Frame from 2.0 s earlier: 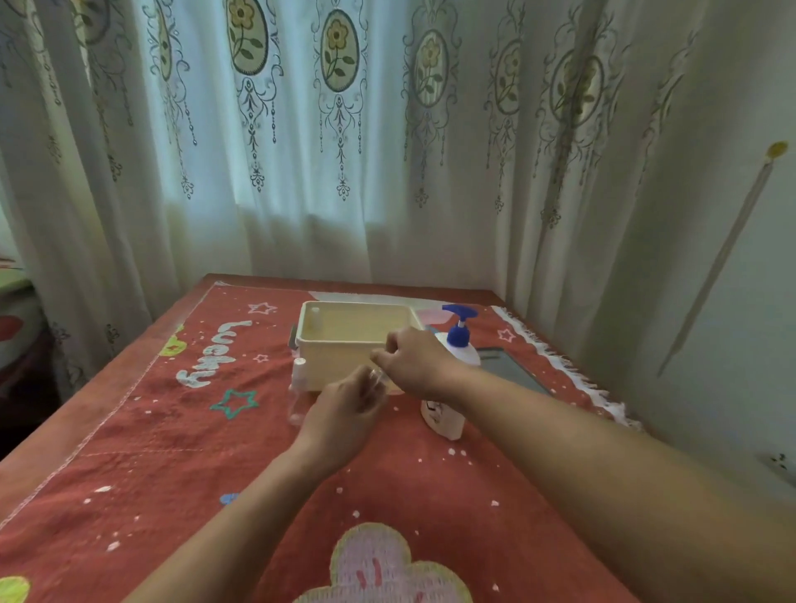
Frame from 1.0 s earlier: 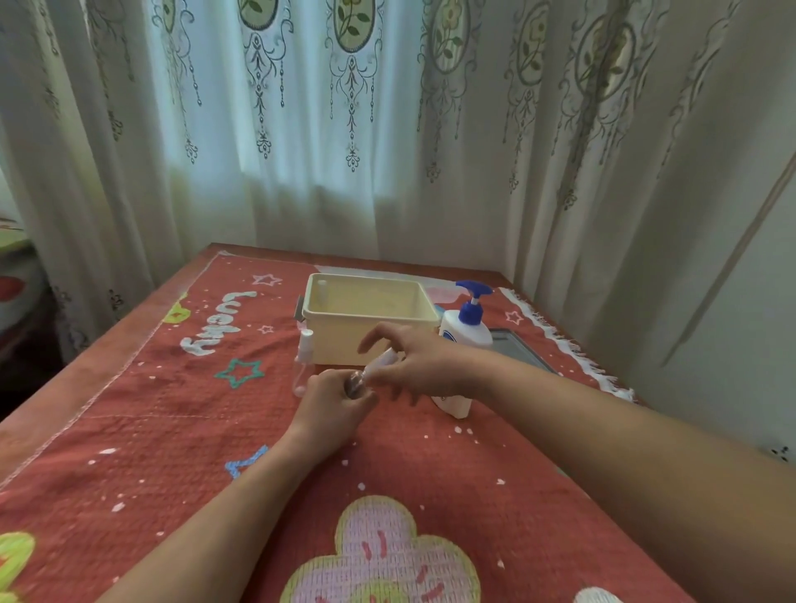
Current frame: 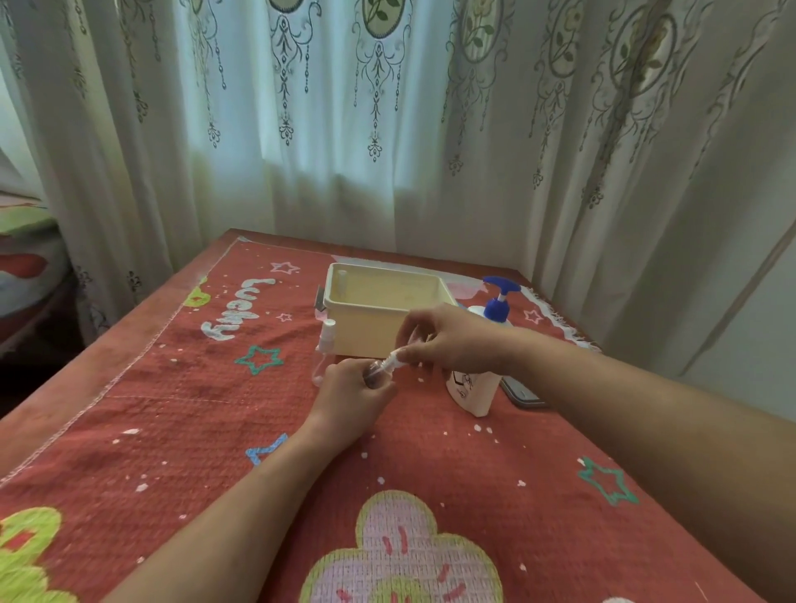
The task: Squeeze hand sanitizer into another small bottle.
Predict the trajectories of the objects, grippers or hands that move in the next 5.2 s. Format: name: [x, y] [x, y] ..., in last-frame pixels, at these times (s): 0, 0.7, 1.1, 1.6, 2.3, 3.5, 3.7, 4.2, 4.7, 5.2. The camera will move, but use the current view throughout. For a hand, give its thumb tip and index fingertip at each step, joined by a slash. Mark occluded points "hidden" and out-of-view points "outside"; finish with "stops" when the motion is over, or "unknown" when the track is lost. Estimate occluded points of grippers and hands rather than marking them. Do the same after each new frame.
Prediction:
small clear plastic bottle: [373, 375] [371, 361] [368, 351] [442, 314] [465, 294] stops
white spray cap with tube: [396, 359] [409, 379] [411, 388] [411, 388] [411, 388] hidden hidden hidden hidden hidden
left hand: [386, 381]/[369, 398] [390, 366]/[375, 382] [388, 354]/[377, 352] [461, 320]/[456, 319] [485, 291]/[472, 283] [480, 300]/[472, 287] stops
right hand: [397, 352]/[397, 348] [407, 374]/[412, 371] [403, 352]/[400, 342] [504, 249]/[495, 258] [504, 266]/[478, 294] [504, 269]/[482, 286] [504, 270]/[482, 286] [503, 275]/[486, 288] [502, 262]/[478, 289] [501, 267]/[482, 286]

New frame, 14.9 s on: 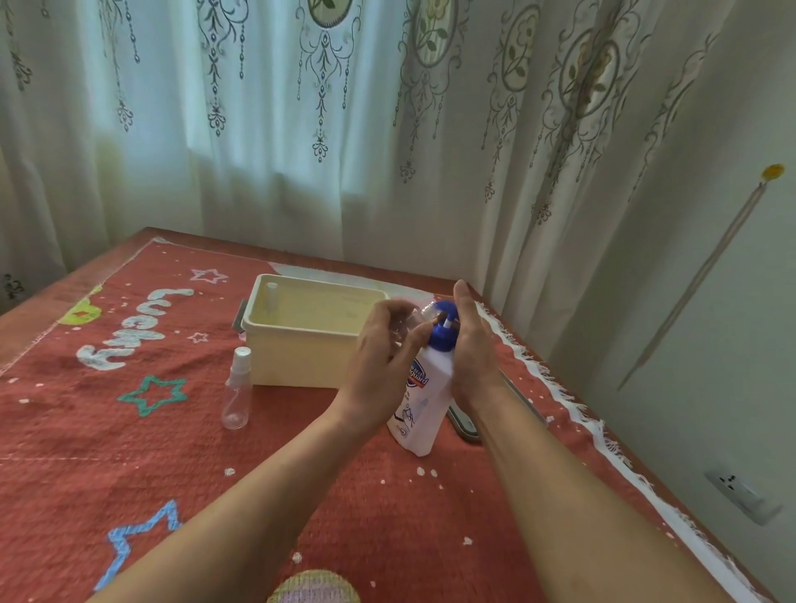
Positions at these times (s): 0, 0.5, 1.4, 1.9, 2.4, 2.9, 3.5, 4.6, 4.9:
right hand: [451, 283]/[426, 316] [450, 290]/[426, 312] [448, 299]/[431, 314] [452, 287]/[426, 315] [449, 287]/[429, 317] [448, 298]/[433, 318] [447, 285]/[425, 319] stops

